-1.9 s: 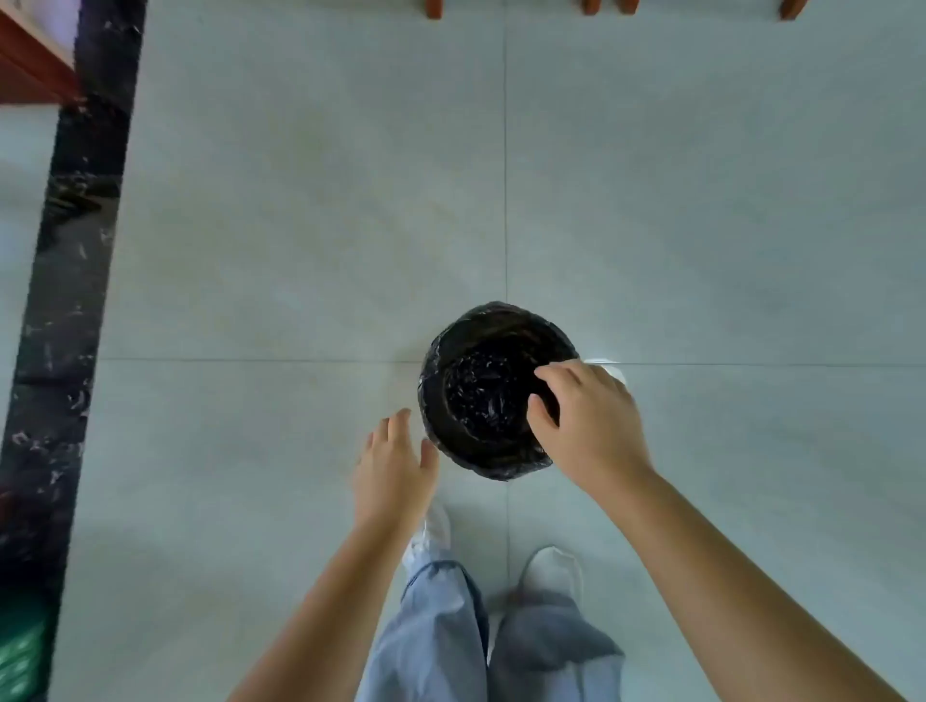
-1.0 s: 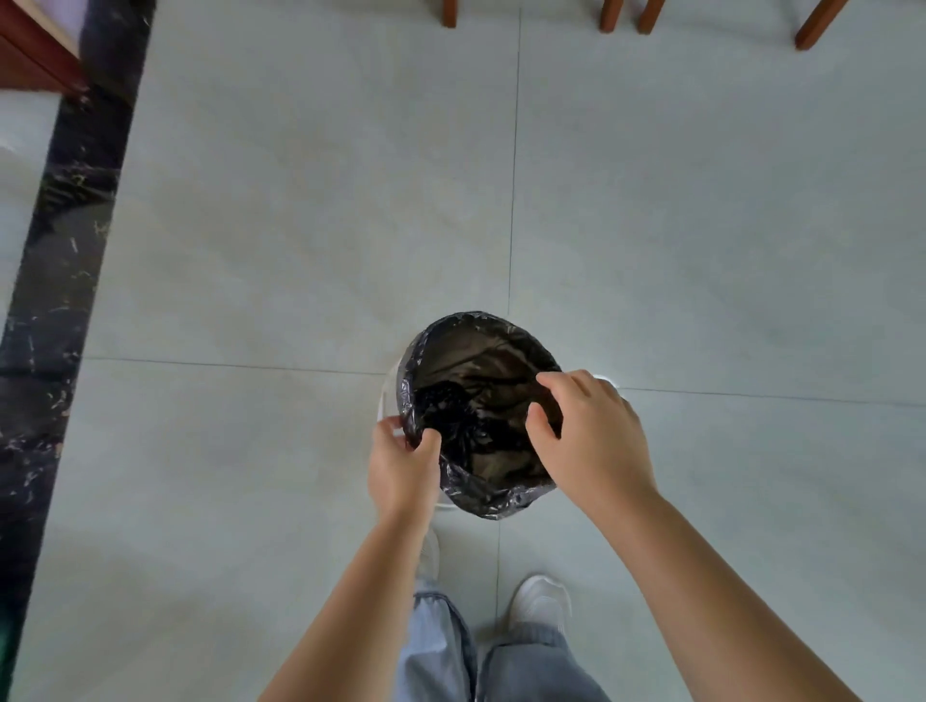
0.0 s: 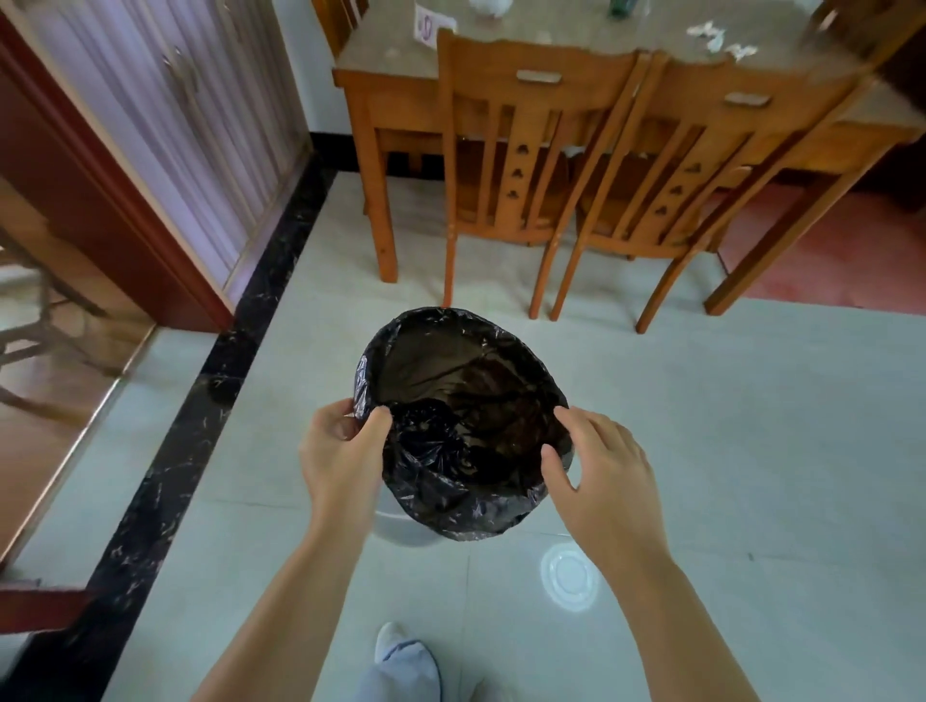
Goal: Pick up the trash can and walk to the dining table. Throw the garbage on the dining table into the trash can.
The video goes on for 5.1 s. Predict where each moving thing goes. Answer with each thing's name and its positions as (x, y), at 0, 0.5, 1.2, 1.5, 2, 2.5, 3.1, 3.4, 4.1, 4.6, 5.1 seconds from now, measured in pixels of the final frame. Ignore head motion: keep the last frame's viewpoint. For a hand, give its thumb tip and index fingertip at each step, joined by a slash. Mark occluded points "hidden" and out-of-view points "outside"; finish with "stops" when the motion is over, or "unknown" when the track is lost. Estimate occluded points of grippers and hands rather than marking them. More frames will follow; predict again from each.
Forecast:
trash can with black liner: (460, 426) (256, 377) (242, 86) outside outside outside outside outside outside outside outside
white and pink packet: (433, 26) (433, 26) (433, 26) (433, 26) (433, 26) (433, 26) (446, 24) outside outside outside outside
long white and yellow wrapper: hidden (558, 48) (558, 48) (558, 48) (558, 48) (558, 48) (558, 48) (558, 48) (558, 48) (558, 48) (569, 63)
left hand: (382, 409)/(364, 399) (191, 378)/(157, 372) (188, 92)/(171, 107) (216, 25)/(196, 19) outside outside outside outside outside outside outside
right hand: (548, 449)/(558, 412) (385, 359)/(394, 313) (376, 128)/(384, 112) (371, 35)/(379, 24) outside outside (457, 28)/(457, 28) (463, 2)/(462, 2) outside (550, 22)/(553, 22) (569, 67)/(579, 71)

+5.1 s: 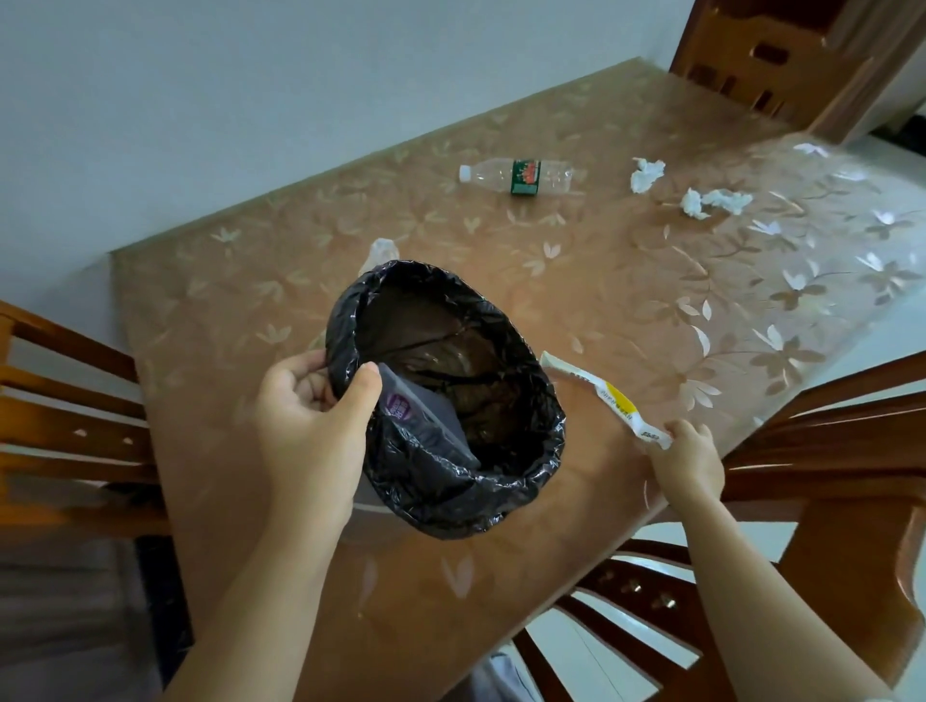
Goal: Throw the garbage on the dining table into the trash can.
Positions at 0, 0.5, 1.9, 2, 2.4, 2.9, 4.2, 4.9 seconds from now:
trash can with black liner: (444, 401) (395, 438) outside outside outside outside (136, 218) (106, 251)
white and pink packet: (420, 415) (379, 451) outside outside outside outside (142, 239) (119, 266)
long white and yellow wrapper: (612, 397) (594, 366) outside hidden hidden hidden hidden hidden
crumpled clear plastic bag: (380, 255) (380, 255) (380, 255) (380, 255) (380, 255) (380, 255) (370, 295) (249, 221)
left hand: (364, 358)/(332, 347) (298, 400)/(261, 389) outside outside outside outside (93, 193)/(73, 177) (56, 214)/(23, 198)
right hand: (659, 442)/(665, 429) (605, 419)/(605, 422) outside outside outside (195, 327)/(186, 313) (377, 318)/(370, 320) (249, 217)/(233, 212)

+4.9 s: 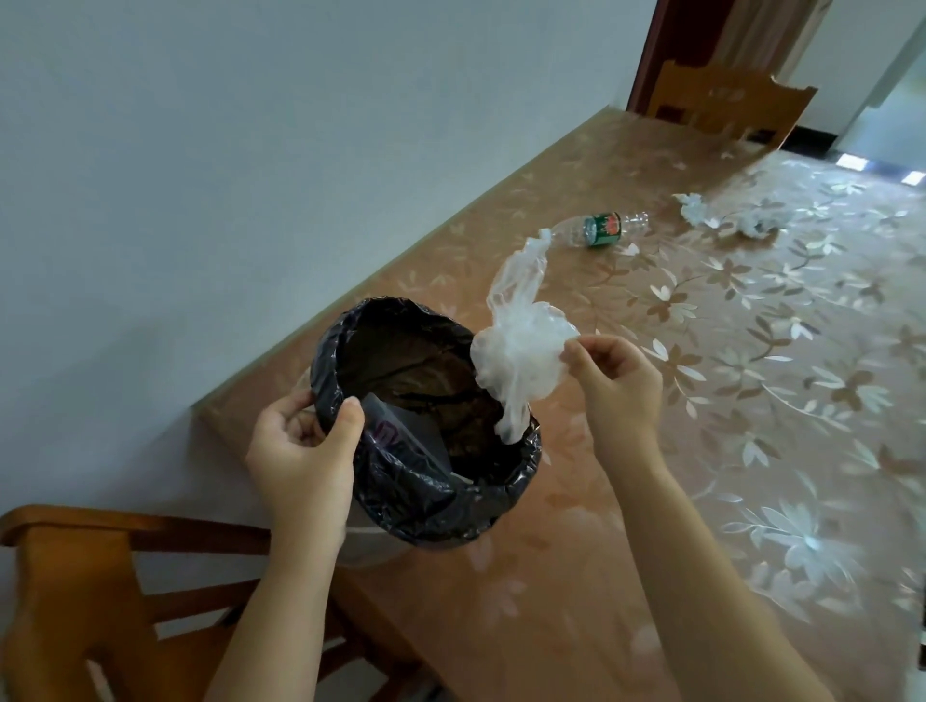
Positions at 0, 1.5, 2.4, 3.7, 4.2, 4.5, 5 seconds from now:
trash can with black liner: (424, 424) outside hidden outside outside outside outside
white and pink packet: (405, 434) outside hidden outside outside outside outside
crumpled clear plastic bag: (521, 343) outside hidden outside outside outside outside
left hand: (347, 394)/(315, 387) outside unknown
right hand: (568, 343)/(568, 343) outside unknown

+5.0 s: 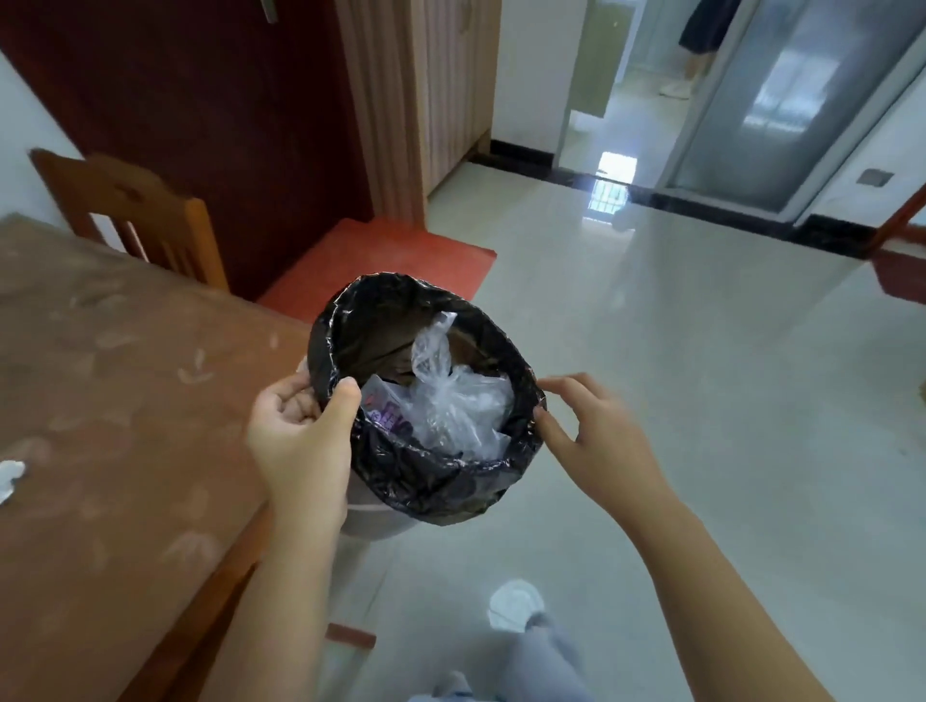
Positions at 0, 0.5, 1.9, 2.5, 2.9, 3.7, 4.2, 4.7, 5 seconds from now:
trash can with black liner: (424, 401) (265, 277) outside outside outside outside outside outside outside
white and pink packet: (385, 407) (232, 297) outside outside outside outside outside outside hidden
crumpled clear plastic bag: (456, 398) (291, 264) outside outside outside outside outside outside outside
small crumpled tissue: (9, 475) (9, 475) (9, 475) (42, 484) outside outside outside outside outside
left hand: (344, 377)/(315, 368) (173, 287)/(142, 294) outside outside outside outside outside outside outside
right hand: (538, 406)/(533, 381) (373, 246)/(360, 230) outside (46, 466)/(44, 477) outside outside outside outside outside

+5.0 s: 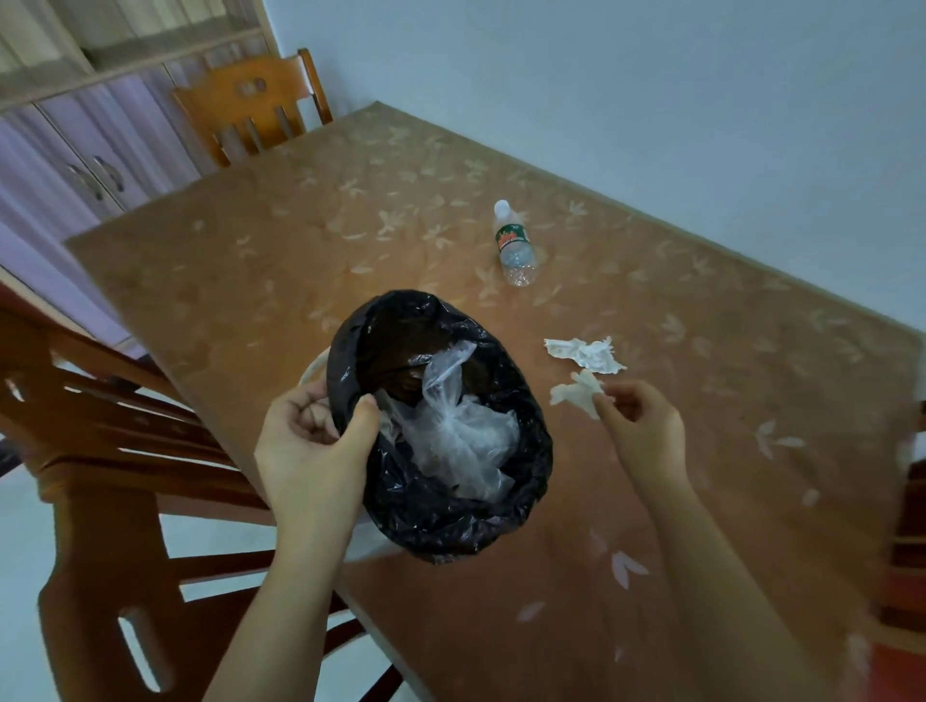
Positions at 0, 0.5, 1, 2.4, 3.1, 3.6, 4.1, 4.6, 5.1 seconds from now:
trash can with black liner: (437, 427) (462, 422) (495, 359) (458, 408) (397, 554) (168, 602) outside (123, 264) (273, 190)
white and pink packet: hidden hidden hidden hidden hidden (103, 603) (93, 378) (87, 249) hidden
crumpled clear plastic bag: (460, 430) (487, 426) (517, 365) (483, 410) (428, 553) (221, 583) outside (147, 267) (288, 193)
small crumpled tissue: (577, 392) (469, 430) (495, 373) (457, 421) hidden hidden hidden hidden hidden
larger crumpled tissue: (586, 353) (586, 353) (586, 353) (598, 397) (415, 533) hidden hidden hidden hidden
left hand: (359, 390)/(333, 382) (390, 380)/(362, 366) (438, 321)/(417, 311) (383, 363)/(360, 355) (285, 490)/(259, 467) outside outside (56, 207)/(43, 201) (237, 142)/(236, 138)
right hand: (598, 392)/(598, 389) (516, 402)/(513, 386) (612, 374)/(609, 366) (611, 418)/(612, 419) (495, 525)/(485, 489) (362, 572)/(368, 528) (120, 453)/(152, 419) (231, 274)/(251, 256) (393, 251)/(409, 244)

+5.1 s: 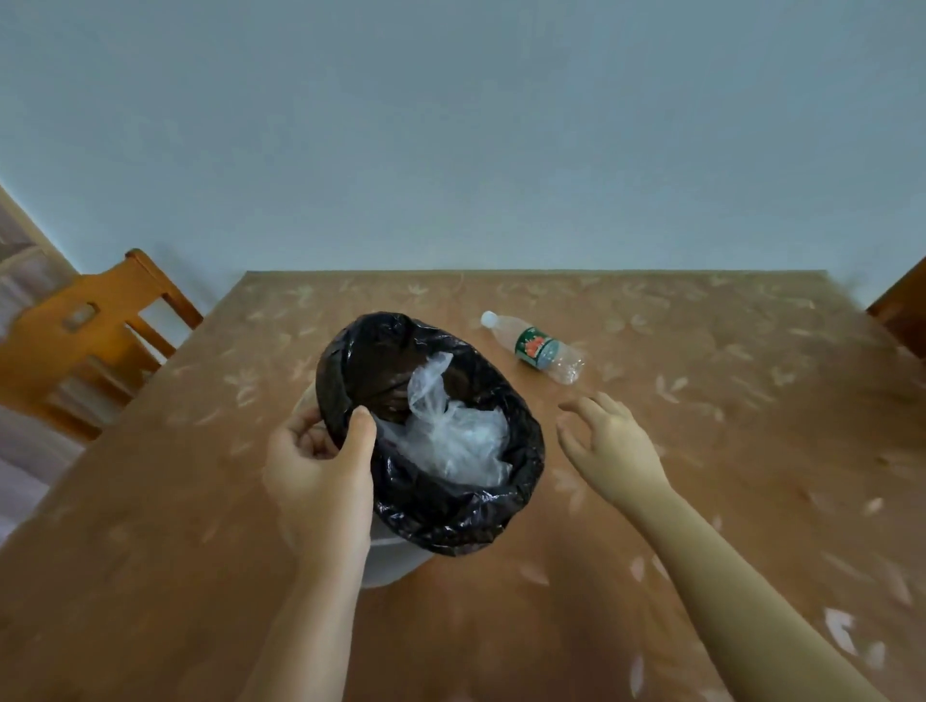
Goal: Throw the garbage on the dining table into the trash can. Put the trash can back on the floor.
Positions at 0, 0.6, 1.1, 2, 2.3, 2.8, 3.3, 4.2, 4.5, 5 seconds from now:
trash can with black liner: (428, 437) (431, 343) (435, 354) (411, 393) (402, 463) (382, 563) (338, 654) hidden hidden hidden
crumpled clear plastic bag: (453, 430) (449, 343) (453, 355) (435, 389) (429, 457) (412, 588) (354, 563) hidden hidden hidden
plastic bottle with green label: (535, 347) (542, 348) (533, 346) (516, 314) (490, 367) (441, 510) (404, 607) outside hidden hidden
left hand: (353, 404)/(325, 398) (391, 308)/(381, 312) (387, 318)/(372, 318) (345, 354)/(324, 357) (317, 414)/(296, 412) (260, 520)/(244, 510) (171, 626)/(160, 625) unknown
right hand: (563, 422)/(560, 405) (559, 360)/(572, 343) (540, 372)/(564, 356) (532, 364)/(566, 347) (545, 432)/(577, 402) (508, 537)/(537, 478) (432, 628)/(458, 576) unknown

